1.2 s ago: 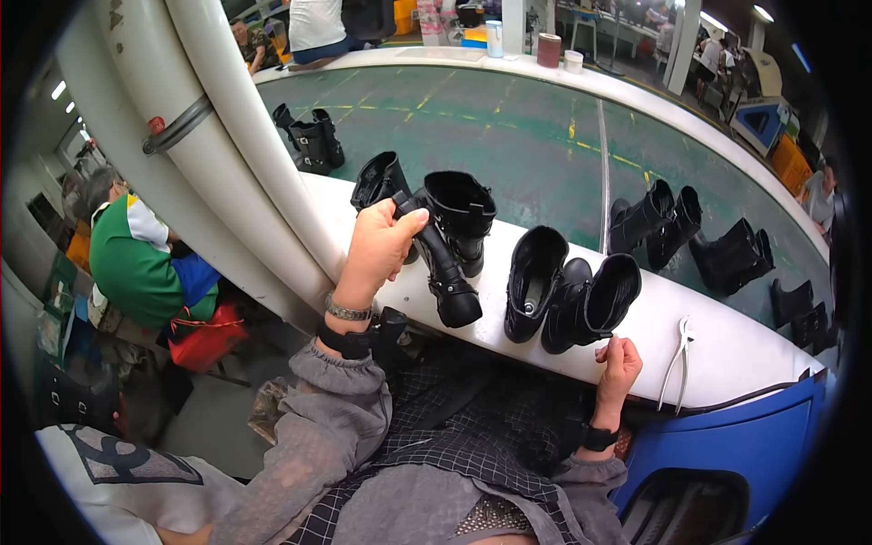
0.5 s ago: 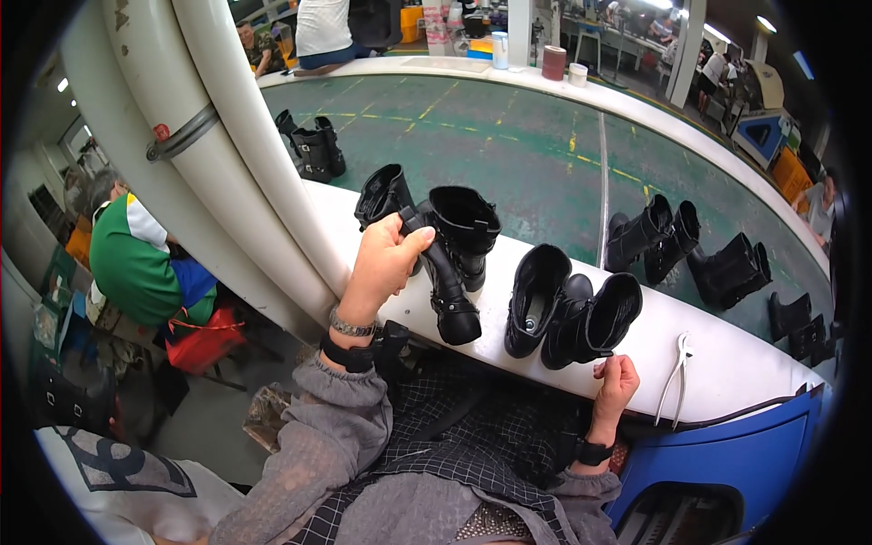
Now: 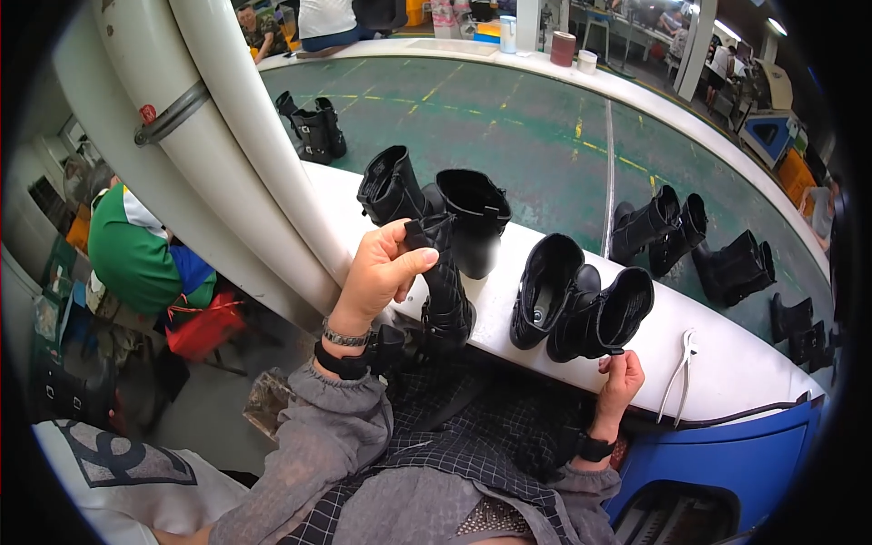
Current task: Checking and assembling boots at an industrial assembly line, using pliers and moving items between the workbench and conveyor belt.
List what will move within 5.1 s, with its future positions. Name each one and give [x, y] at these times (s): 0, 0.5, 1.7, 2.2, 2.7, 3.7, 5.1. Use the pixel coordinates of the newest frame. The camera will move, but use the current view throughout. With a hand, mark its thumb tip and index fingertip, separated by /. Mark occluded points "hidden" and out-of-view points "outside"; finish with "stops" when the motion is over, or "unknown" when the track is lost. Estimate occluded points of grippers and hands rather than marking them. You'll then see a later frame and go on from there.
black quilted buckle boot: [443, 286] [358, 287] hidden hidden [770, 389] [676, 344] [705, 500]
left hand: [436, 250]/[421, 256] [285, 287]/[288, 271] unknown
right hand: [619, 349]/[609, 365] [613, 386]/[619, 385] unknown

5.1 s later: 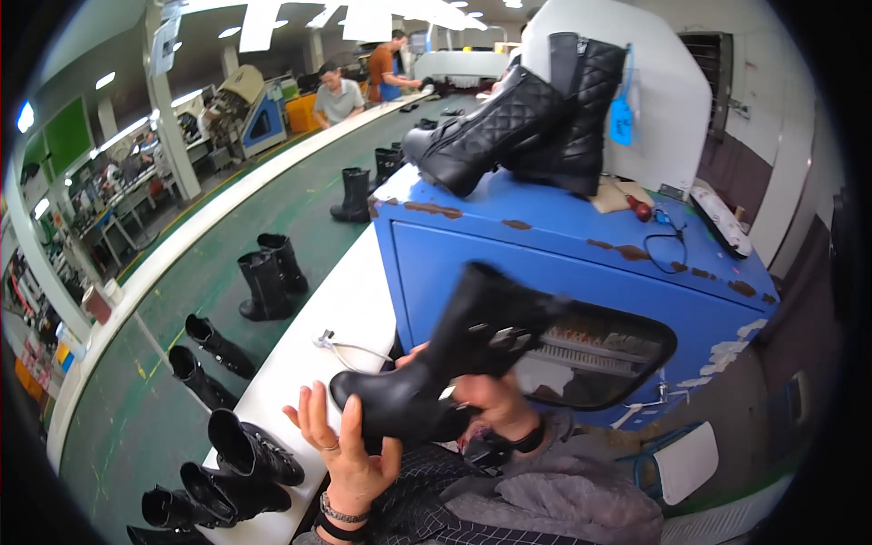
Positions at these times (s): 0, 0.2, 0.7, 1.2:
black quilted buckle boot: [450, 361] [681, 342] [715, 187] hidden
left hand: [380, 435]/[352, 397] [370, 425]/[322, 389] [349, 440]/[342, 426] [343, 495]/[333, 483]
right hand: [458, 394]/[425, 349] [687, 387]/[688, 287] [710, 185]/[715, 184] [541, 316]/[536, 294]

